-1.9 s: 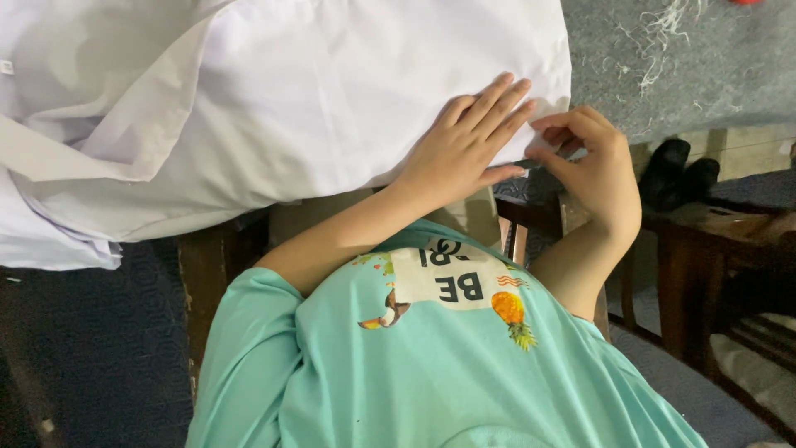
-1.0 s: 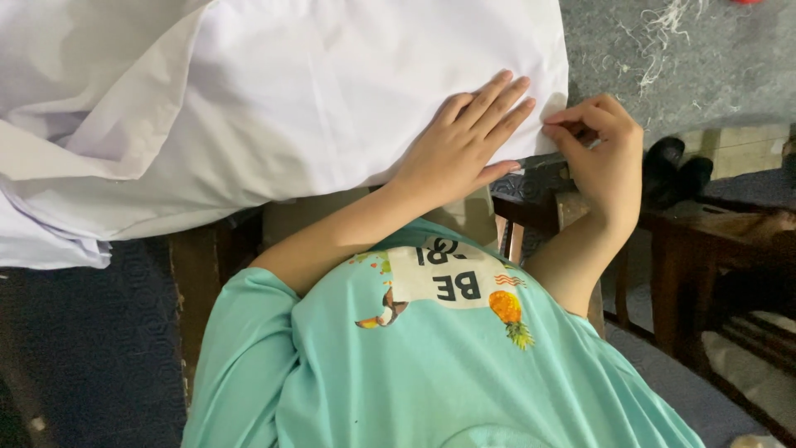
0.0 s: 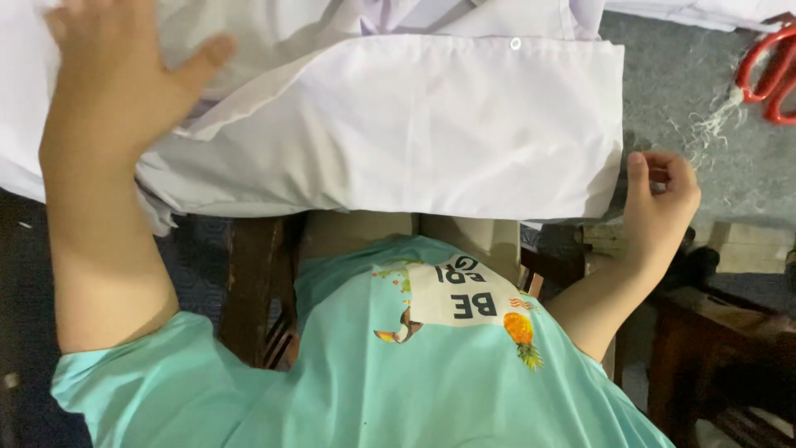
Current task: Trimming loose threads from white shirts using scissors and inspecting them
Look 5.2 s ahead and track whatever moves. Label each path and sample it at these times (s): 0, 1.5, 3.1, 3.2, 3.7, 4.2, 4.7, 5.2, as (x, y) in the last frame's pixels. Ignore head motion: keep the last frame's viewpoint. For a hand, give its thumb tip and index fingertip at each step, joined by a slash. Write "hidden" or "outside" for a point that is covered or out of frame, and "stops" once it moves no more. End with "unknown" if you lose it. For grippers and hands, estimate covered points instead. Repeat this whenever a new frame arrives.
white button-up shirt: (373, 100) (357, 113) (356, 59) (363, 54) (362, 54) (355, 45) (358, 33) (366, 39)
left hand: (229, 40)/outside (316, 128)/(304, 83) unknown
right hand: (641, 158)/(638, 160) (464, 153)/(452, 142) outside outside outside outside outside outside

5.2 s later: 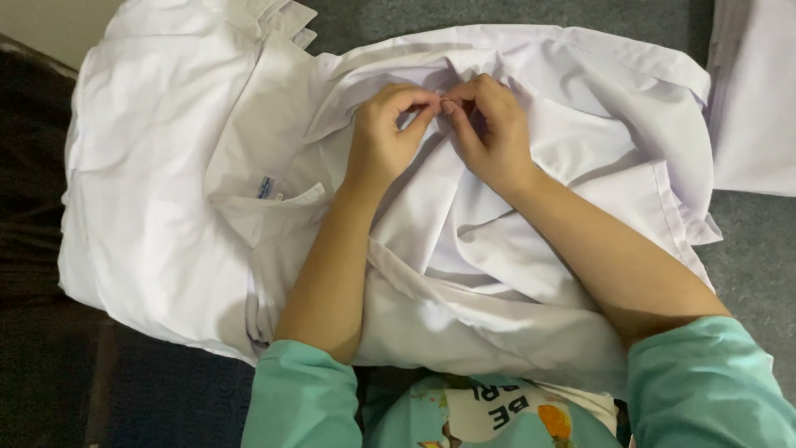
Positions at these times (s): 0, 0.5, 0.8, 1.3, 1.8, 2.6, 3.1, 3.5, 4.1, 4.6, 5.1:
white button-up shirt: (460, 199) (457, 200) (458, 200) (461, 195) (475, 213) (469, 210) (449, 210) (450, 218) (435, 215) (436, 211) (452, 219)
red-handled scissors: hidden hidden hidden hidden outside outside (546, 249) (497, 211) (483, 190) (502, 180) outside
left hand: (436, 106)/(437, 99) (403, 82)/(405, 80) (403, 84)/(402, 81) (392, 136)/(395, 136) (470, 144)/(475, 146) (448, 118)/(442, 118) (416, 127)/(407, 125) (403, 125)/(401, 131) (403, 130)/(402, 138) (403, 130)/(404, 138) (623, 232)/(621, 239)
right hand: (450, 101)/(451, 105) (440, 111)/(430, 88) (439, 114)/(428, 103) (469, 101)/(453, 93) outside outside (552, 217)/(506, 246) (529, 172)/(484, 247) (514, 155)/(504, 229) (531, 151)/(529, 210) (752, 254)/(789, 263)

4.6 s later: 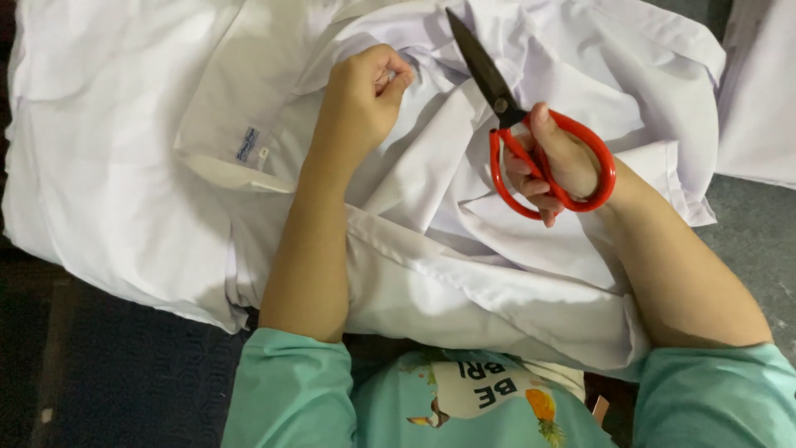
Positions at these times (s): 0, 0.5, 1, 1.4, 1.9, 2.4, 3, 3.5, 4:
white button-up shirt: (429, 174) (447, 182) (447, 182) (447, 182) (463, 176) (464, 183) (469, 163) (479, 162) (481, 160)
red-handled scissors: (520, 128) outside outside (787, 299) (762, 274) stops
left hand: (405, 77)/(406, 86) (625, 200)/(622, 207) (742, 254)/(776, 265) (602, 145)/(642, 128) (365, 47)/(360, 12) (354, 14)/(354, 14) (343, 7)/outside (360, 4)/outside (335, 42)/outside
right hand: (547, 103)/(532, 173) (744, 229)/(776, 240) outside (763, 309)/(787, 271) (659, 204)/(675, 173) (404, 66)/(427, 69) (467, 70)/(462, 48) (401, 86)/(429, 67) (416, 40)/(416, 56)

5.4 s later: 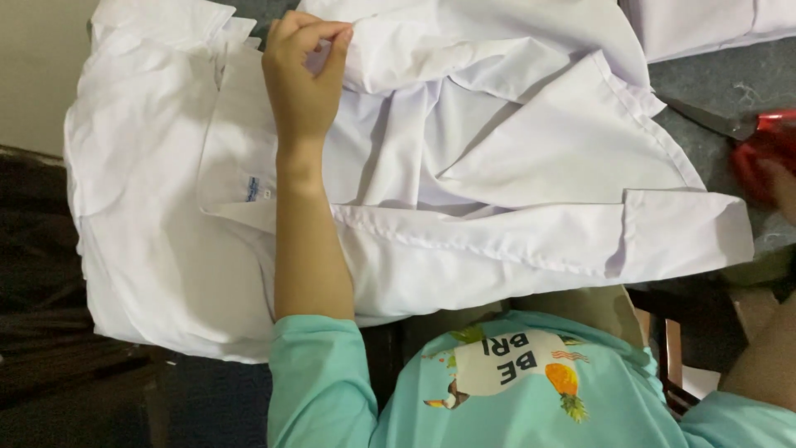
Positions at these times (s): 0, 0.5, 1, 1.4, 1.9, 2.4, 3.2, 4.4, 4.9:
white button-up shirt: (454, 149) (458, 144) (450, 142) (447, 139) (450, 145) (453, 148) (475, 146) (455, 147) (461, 150)
red-handled scissors: hidden (716, 126) (421, 109) (429, 97) (421, 97) (426, 98) (455, 109) (617, 23) (653, 20)
left hand: (345, 27)/(348, 29) (333, 30)/(342, 31) (326, 26)/(333, 24) (329, 39)/(331, 34) (334, 37)/(337, 39) (335, 37)/(338, 38) outside (512, 92)/(515, 87) (511, 86)/(512, 88)

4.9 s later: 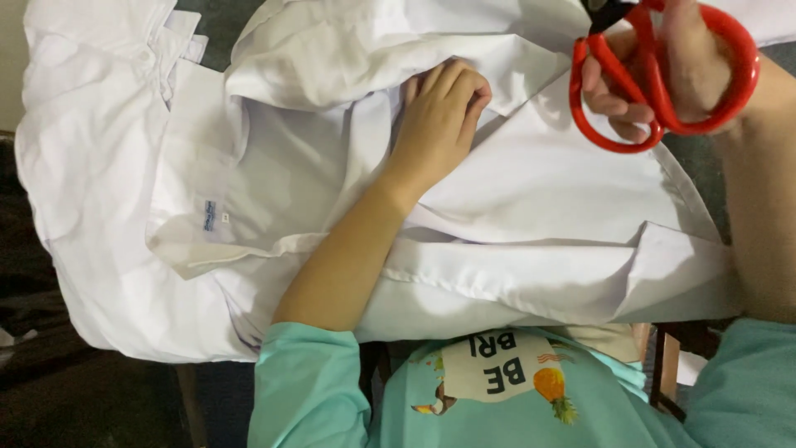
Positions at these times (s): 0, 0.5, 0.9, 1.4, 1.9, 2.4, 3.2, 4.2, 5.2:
white button-up shirt: (423, 174) (424, 167) (419, 171) (416, 173) (411, 177) (412, 179) (412, 177) (388, 180) (388, 180)
red-handled scissors: (641, 50) (610, 62) (600, 31) (608, 91) (621, 115) (607, 101) (610, 107) outside outside
left hand: (481, 100)/(481, 103) (477, 109)/(493, 89) (484, 102)/(485, 99) (485, 104)/(484, 107) (480, 107)/(480, 108) (480, 106)/(481, 109) (481, 106)/(481, 108) (711, 180)/(772, 166) (241, 308)/(203, 308)
right hand: outside/(589, 102) (587, 136)/(593, 157) (637, 89)/(582, 159) (711, 91)/(622, 206) (701, 99)/(667, 201) (669, 83)/(665, 186) (660, 97)/(656, 177) outside outside

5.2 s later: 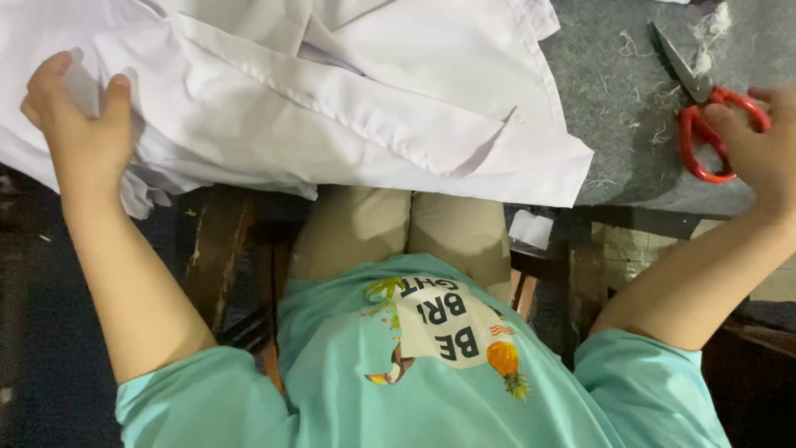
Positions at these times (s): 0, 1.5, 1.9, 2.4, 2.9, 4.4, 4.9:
white button-up shirt: (336, 81) (402, 88) (380, 91) (354, 98) (359, 110) hidden (390, 141)
red-handled scissors: (705, 106) (625, 111) (625, 111) (625, 111) (625, 111) hidden hidden
left hand: (124, 81)/(77, 60) (142, 91)/(128, 134) (65, 76)/(74, 120) (96, 86)/(99, 107) (103, 85)/(100, 109) unknown
right hand: (704, 111)/(738, 98) (740, 60)/(732, 57) (676, 59)/(671, 77) (602, 106)/(594, 107) (573, 138)/(601, 170) unknown

